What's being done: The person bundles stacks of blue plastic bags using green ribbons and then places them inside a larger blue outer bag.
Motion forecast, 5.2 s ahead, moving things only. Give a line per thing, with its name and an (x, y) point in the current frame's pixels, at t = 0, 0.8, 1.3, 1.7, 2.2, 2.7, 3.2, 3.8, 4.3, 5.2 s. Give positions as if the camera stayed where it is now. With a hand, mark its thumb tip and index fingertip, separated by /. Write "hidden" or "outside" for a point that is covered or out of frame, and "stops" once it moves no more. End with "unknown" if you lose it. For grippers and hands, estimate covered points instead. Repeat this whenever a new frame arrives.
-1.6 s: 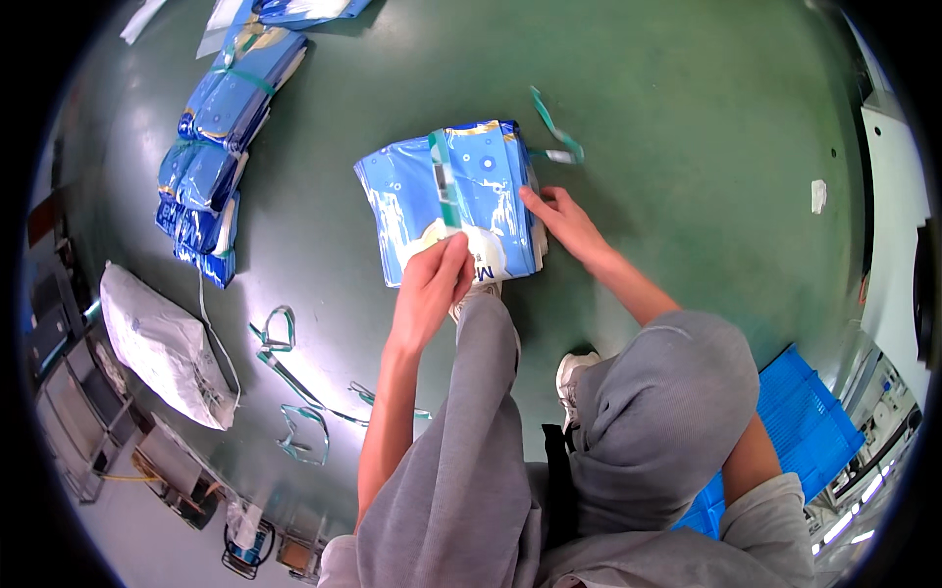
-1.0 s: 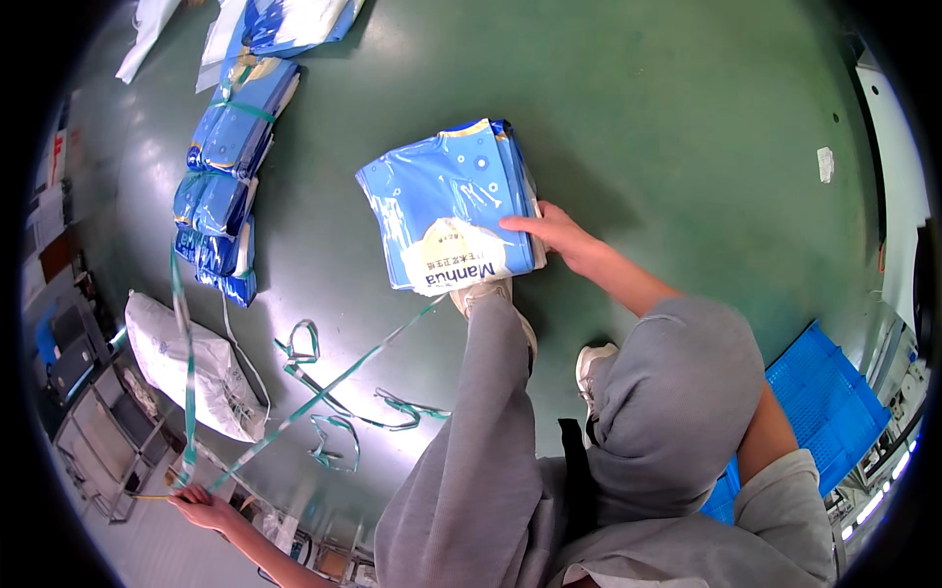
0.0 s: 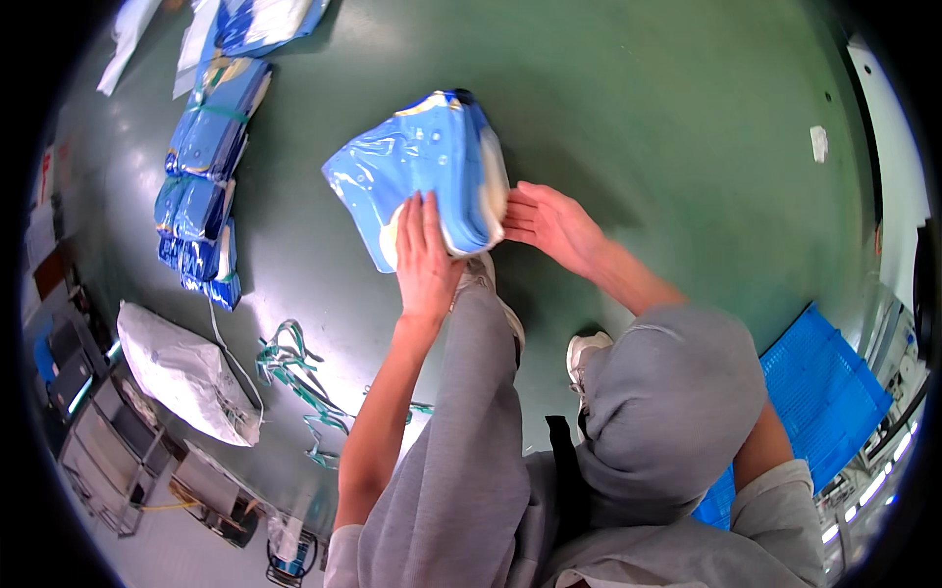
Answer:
stack of blue plastic bags: (422, 176) (432, 129) (439, 129) (440, 132) (429, 126) (457, 131) (404, 135) stops
left hand: (461, 252)/(428, 195) (488, 179)/(455, 120) (470, 207)/(471, 146) (435, 179)/(429, 130) (338, 122)/(325, 108) (453, 146)/(432, 131) (331, 168)/(292, 138) (485, 185)/(445, 162) (487, 186)/(452, 154) (480, 190)/(445, 175)
right hand: (525, 183)/(489, 198) (512, 124)/(468, 124) (513, 154)/(492, 149) (503, 165)/(494, 146) (505, 149)/(501, 136) (524, 143)/(517, 127) (523, 151)/(524, 136) (521, 167)/(517, 152) (518, 174)/(516, 157) (515, 184)/(516, 162)

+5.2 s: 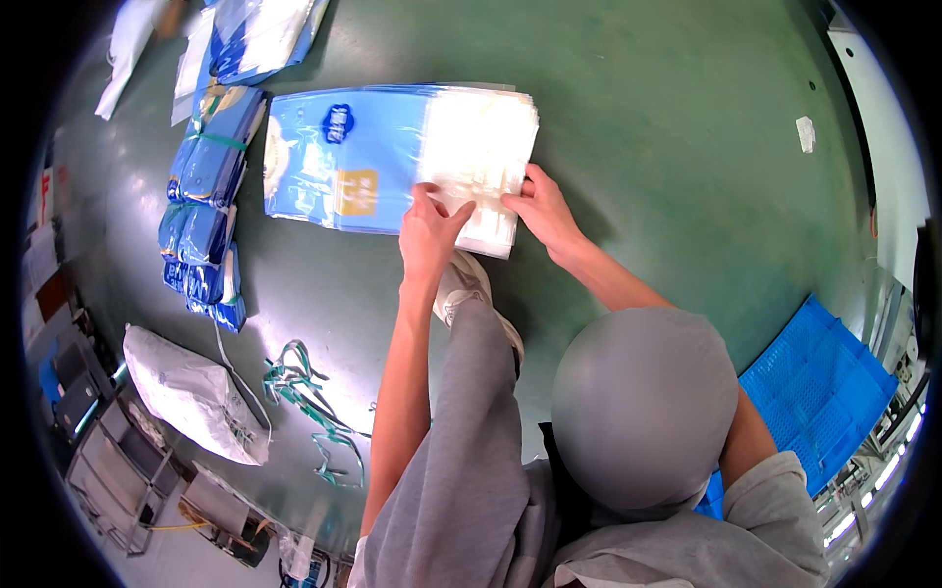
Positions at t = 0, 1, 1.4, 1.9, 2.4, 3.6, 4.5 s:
left hand: (472, 207)/(438, 193) (467, 202)/(437, 175) (471, 204)/(435, 171) (427, 202)/(404, 182) (439, 195)/(413, 184) (356, 193)/(329, 174) (472, 223)/(428, 185)
right hand: (505, 198)/(506, 177) (500, 203)/(504, 178) (491, 208)/(498, 184) (496, 206)/(497, 184) (494, 206)/(493, 179) (500, 194)/(497, 174) (480, 189)/(460, 187)

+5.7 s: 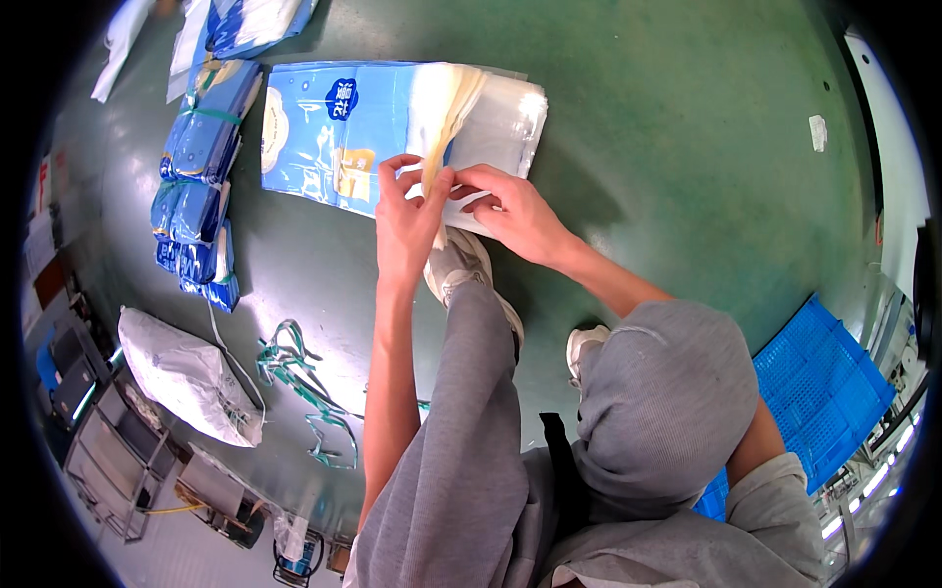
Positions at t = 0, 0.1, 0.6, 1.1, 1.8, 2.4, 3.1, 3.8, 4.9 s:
stack of blue plastic bags: (400, 140) (398, 139) (400, 146) (396, 142) (400, 136) (399, 141) (393, 136) (393, 136) (325, 117)
left hand: (449, 172)/(414, 163) (442, 174)/(406, 158) (456, 199)/(426, 163) (464, 215)/(430, 167) (437, 222)/(413, 175) (430, 205)/(424, 217) (401, 196)/(383, 216) (441, 165)/(426, 126) (334, 184)/(276, 86)
right hand: (477, 206)/(447, 185) (477, 213)/(443, 192) (446, 176)/(452, 155) (446, 166)/(460, 145) (473, 129)/(469, 128) (470, 139)/(465, 143) (476, 132)/(469, 138) (459, 155)/(454, 135) (363, 121)/(304, 57)

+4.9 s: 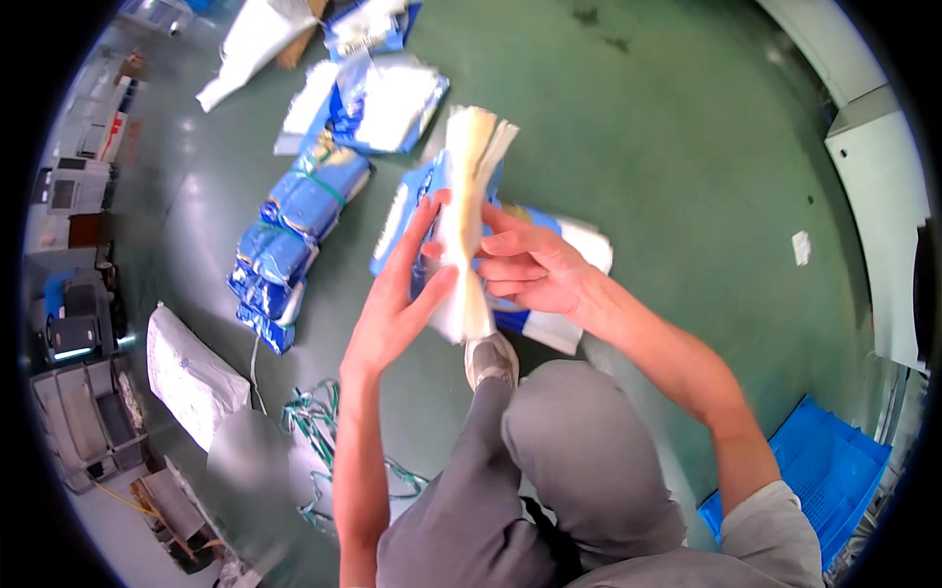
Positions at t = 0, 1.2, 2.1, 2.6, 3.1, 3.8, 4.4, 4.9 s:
stack of blue plastic bags: (461, 235) (648, 304) hidden (842, 430) hidden (594, 225) (884, 371) (822, 184)
left hand: (456, 274)/(426, 202) (608, 341)/(582, 217) (518, 285)/(527, 231) (538, 249)/(538, 202) (681, 409)/(690, 334) (552, 433)/(549, 375) (531, 337)/(505, 281) (478, 336)/(454, 285)
right hand: (490, 245)/(456, 196) (868, 88)/outside unknown

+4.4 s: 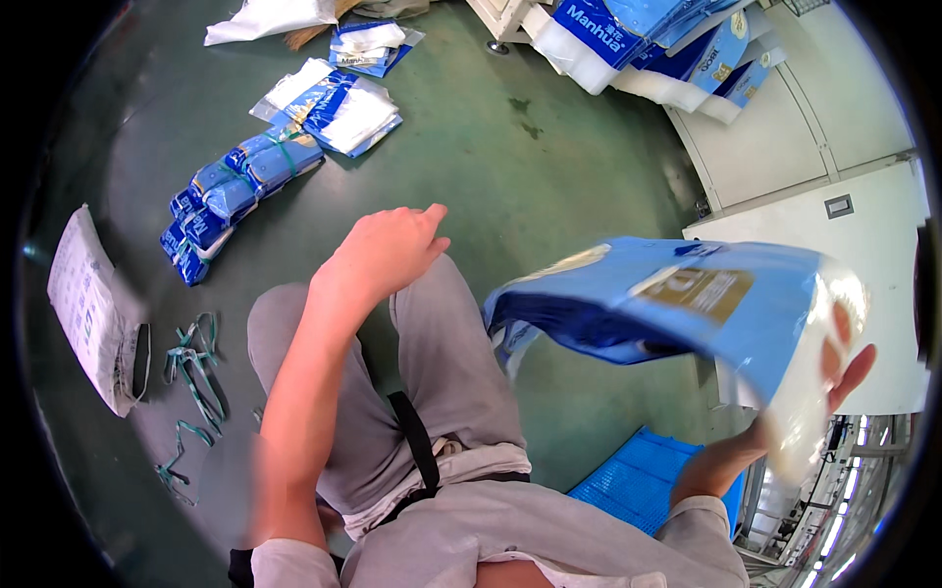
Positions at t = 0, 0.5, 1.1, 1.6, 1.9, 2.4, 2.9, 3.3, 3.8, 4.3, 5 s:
stack of blue plastic bags: (662, 301) (600, 198) (642, 217) (689, 352) (657, 308) (680, 248) (723, 386) (765, 54) (481, 217) (600, 304) (621, 204)
left hand: (440, 245)/(431, 220) (408, 246)/(399, 222) (437, 231)/(431, 209) (442, 217)/(434, 197) (435, 228)/(431, 208) (410, 223)/(408, 200) (465, 236)/(457, 216) (471, 326)/(493, 274) (449, 304)/(459, 273) (439, 265)/(434, 241) (420, 260)/(414, 239)
right hand: (861, 320)/(828, 257) (795, 104)/(768, 94) (829, 355)/(822, 316) (848, 358)/(836, 323) (822, 334)/(808, 301) (823, 321)/(814, 285) (882, 452)/(893, 397) (582, 41)/(622, 14) (532, 354)/(521, 342) (775, 264)/(746, 273) (849, 175)/(830, 145)

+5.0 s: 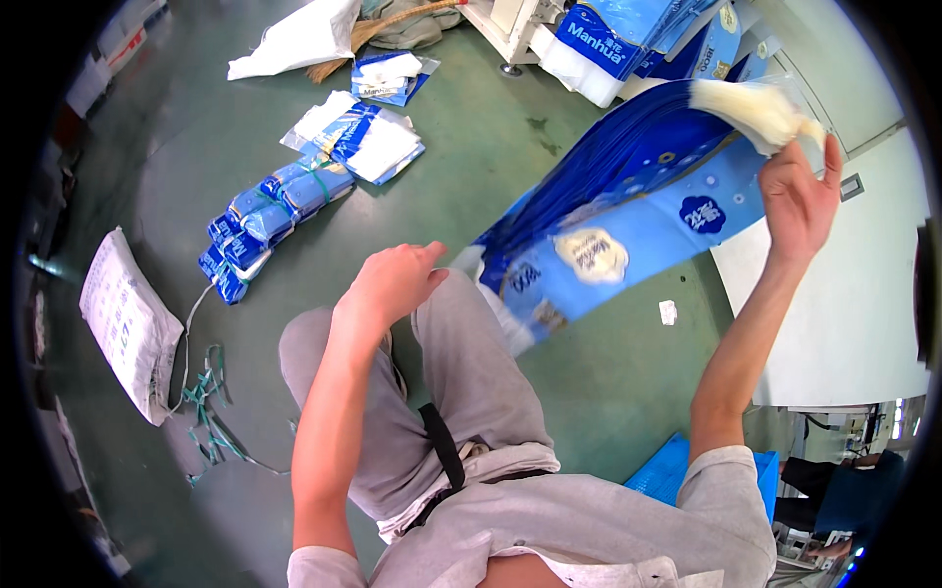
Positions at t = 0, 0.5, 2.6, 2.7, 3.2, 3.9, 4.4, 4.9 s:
stack of blue plastic bags: (618, 206) (650, 246) (663, 291) (677, 277) (659, 212) (668, 169) (707, 228) (669, 259)
left hand: (443, 272)/(437, 254) (462, 262)/(458, 240) (449, 276)/(450, 249) (452, 274)/(452, 247) (453, 271)/(451, 248) (439, 274)/(441, 253) (444, 263)/(443, 246) (827, 95)/(751, 130)
right hand: (829, 142)/(803, 117) (824, 327)/(805, 282) (821, 267)/(768, 247) (833, 257)/(781, 232) (818, 132)/(793, 119) (838, 175)/(785, 108) (846, 213)/(823, 204) (828, 242)/(801, 203)

